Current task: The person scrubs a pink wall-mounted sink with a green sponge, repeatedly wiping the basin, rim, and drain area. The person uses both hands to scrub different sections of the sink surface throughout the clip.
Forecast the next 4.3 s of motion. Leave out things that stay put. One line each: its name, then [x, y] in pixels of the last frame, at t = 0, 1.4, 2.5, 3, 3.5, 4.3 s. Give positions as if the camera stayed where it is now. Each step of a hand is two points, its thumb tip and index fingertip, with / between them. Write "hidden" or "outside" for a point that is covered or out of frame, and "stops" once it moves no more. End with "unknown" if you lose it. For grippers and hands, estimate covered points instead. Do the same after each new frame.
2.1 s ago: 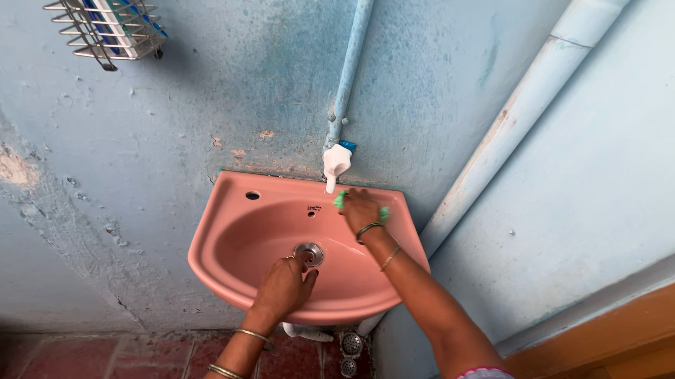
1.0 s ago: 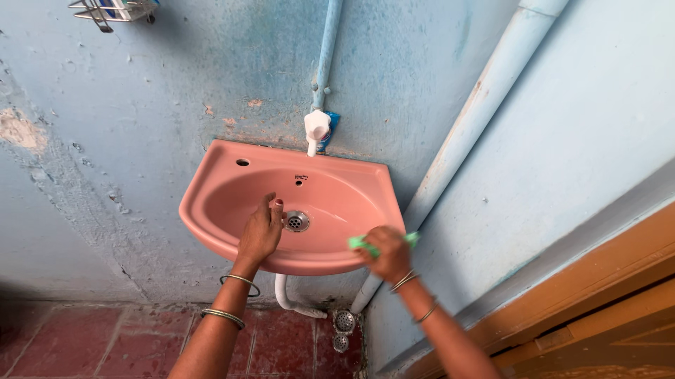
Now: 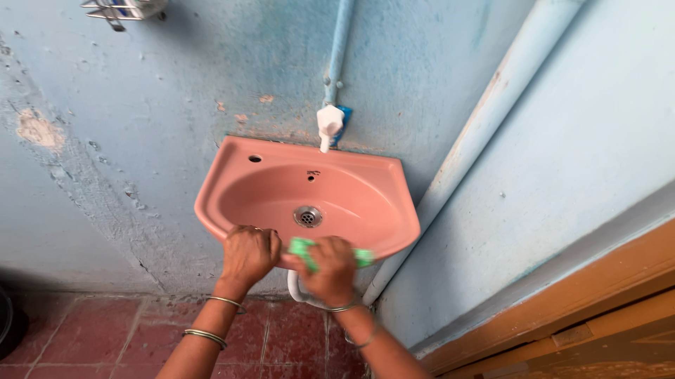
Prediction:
green sponge: [319, 253] [210, 179] [258, 158] [264, 161] [331, 181] [301, 230]
left hand: [274, 231]/[268, 240] [160, 207]/[173, 195] [241, 197]/[213, 173] [234, 198]/[228, 175] [229, 198]/[225, 169] [232, 197]/[232, 180]
right hand: [291, 258]/[310, 252] [199, 193]/[204, 183] [256, 170]/[253, 157] [266, 170]/[264, 159] [335, 199]/[317, 183] [301, 244]/[300, 233]

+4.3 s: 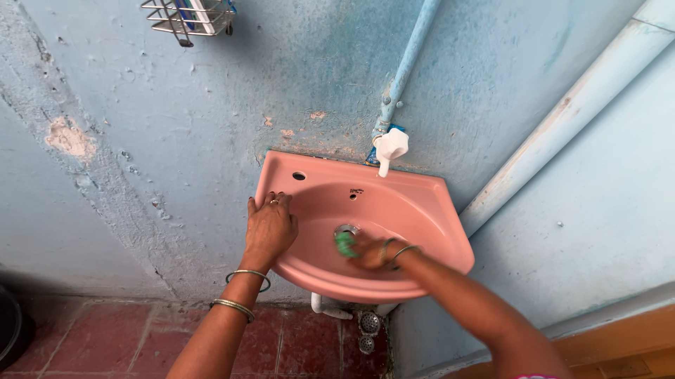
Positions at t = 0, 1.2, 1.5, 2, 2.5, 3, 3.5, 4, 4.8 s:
green sponge: [346, 244] [445, 271] [418, 271] [458, 249] [439, 293] [306, 235] [292, 223] [289, 160] [287, 178]
left hand: [289, 215]/[287, 196] [353, 269]/[334, 283] [360, 301]/[346, 272] [377, 305]/[369, 237] [440, 328]/[450, 276] [303, 225]/[299, 226] [299, 235]/[286, 216] [289, 170]/[270, 150] [284, 190]/[272, 176]
right hand: [348, 259]/[343, 246] [452, 271]/[444, 275] [423, 271]/[411, 271] [469, 252]/[464, 253] [406, 308]/[403, 293] [385, 267]/[381, 256] [294, 277]/[309, 255] [292, 287]/[283, 230] [292, 279]/[298, 242]

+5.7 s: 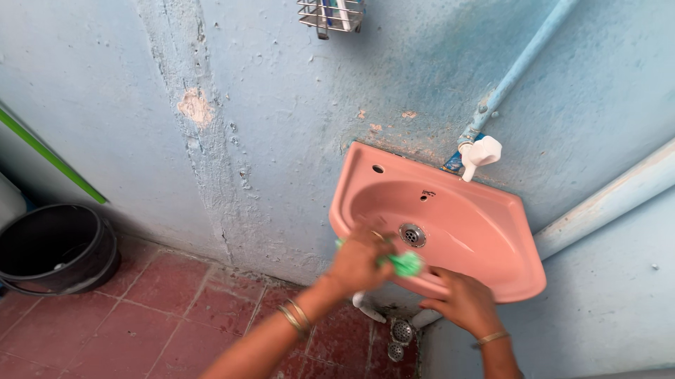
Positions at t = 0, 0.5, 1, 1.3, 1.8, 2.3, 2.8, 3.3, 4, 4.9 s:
green sponge: [397, 261] [386, 247] [370, 238] [425, 279] [517, 270] [510, 280] [517, 257] [518, 258] [519, 266] [475, 286]
left hand: [388, 262]/[393, 255] [391, 248]/[390, 241] [360, 234]/[361, 230] [426, 287]/[414, 281] [528, 292]/[527, 266] [521, 298]/[504, 282] [533, 279]/[504, 251] [537, 284]/[511, 249] [528, 289]/[540, 248] [510, 304]/[484, 282]
right hand: [421, 307]/[429, 265] [433, 312]/[444, 280] [428, 306]/[442, 277] [427, 305]/[432, 285] [515, 243]/[511, 230] [509, 255]/[513, 234] [497, 219]/[492, 202] [492, 225]/[488, 207] [509, 243]/[499, 228] [509, 262]/[493, 271]

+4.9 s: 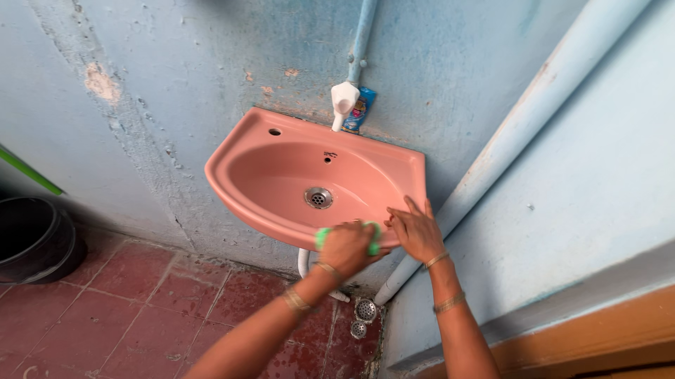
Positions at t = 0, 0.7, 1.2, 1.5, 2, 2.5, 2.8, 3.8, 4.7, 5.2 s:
green sponge: [356, 238] [323, 233] [309, 230] [306, 231] [291, 229] [255, 207] [228, 173] [331, 226] [276, 194] [364, 206]
left hand: [388, 254]/[367, 234] [348, 237]/[334, 231] [337, 234]/[320, 230] [330, 231]/[318, 227] [311, 227]/[300, 221] [261, 205]/[259, 199] [229, 170]/[229, 167] [353, 232]/[337, 242] [315, 215]/[309, 213] [381, 229]/[374, 210]
right hand: [394, 215]/[387, 226] [360, 268]/[363, 229] [364, 262]/[368, 230] [365, 260]/[370, 229] [364, 261]/[366, 231] [364, 252]/[368, 227] [365, 255]/[365, 227] [340, 251]/[353, 200] [363, 221]/[384, 196] [389, 211]/[420, 195]

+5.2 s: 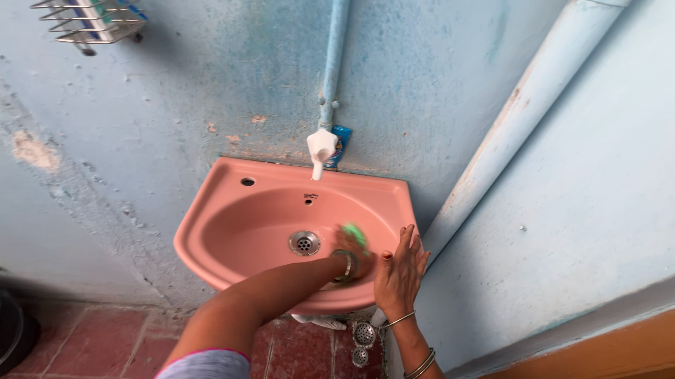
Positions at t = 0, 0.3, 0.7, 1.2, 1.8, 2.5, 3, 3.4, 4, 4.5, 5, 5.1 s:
green sponge: [353, 235] [368, 241] [268, 229] [251, 221] [274, 276] [232, 262] [267, 277] [299, 289] [222, 249] [320, 282] [314, 280] [315, 289]
left hand: [374, 257]/[363, 237] [385, 271]/[383, 248] [285, 254]/[281, 217] [263, 249]/[274, 217] [297, 285]/[277, 280] [235, 261]/[230, 257] [290, 276]/[276, 269] [324, 285]/[308, 282] [220, 244]/[216, 241] [340, 290]/[328, 279] [328, 291]/[320, 273] [340, 290]/[333, 265]
right hand: [385, 253]/[413, 226] [382, 252]/[411, 225] [381, 253]/[408, 224] [381, 253]/[402, 226] [378, 248]/[373, 247] [375, 247]/[369, 250] [372, 251]/[369, 252] [372, 249]/[368, 249] [372, 251]/[366, 253] [375, 249]/[368, 251] [366, 256]/[366, 226] [355, 283]/[350, 229]

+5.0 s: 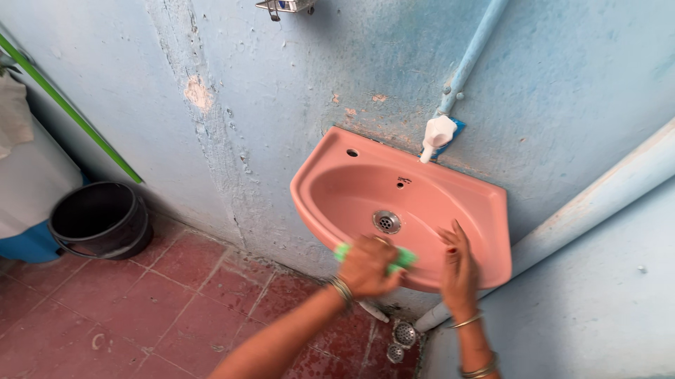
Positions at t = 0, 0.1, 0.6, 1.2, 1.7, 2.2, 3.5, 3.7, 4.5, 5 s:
green sponge: [388, 257] [388, 265] [388, 276] [375, 275] [407, 285] [489, 284] [398, 280] [479, 283] [328, 147] [366, 157]
left hand: [399, 272]/[395, 252] [412, 272]/[409, 249] [330, 220]/[340, 206] [348, 239]/[340, 246] [348, 238]/[341, 243] [347, 238]/[340, 247] [344, 237]/[336, 238] [305, 208]/[298, 177] [320, 176]/[305, 161] [319, 187]/[310, 159]
right hand: [451, 247]/[454, 220] [437, 266]/[440, 218] [379, 281]/[388, 268] [362, 292]/[382, 256] [395, 294]/[413, 269] [493, 288]/[491, 269] [387, 293]/[405, 266] [472, 286]/[475, 272] [328, 155]/[335, 138] [361, 169]/[365, 150]

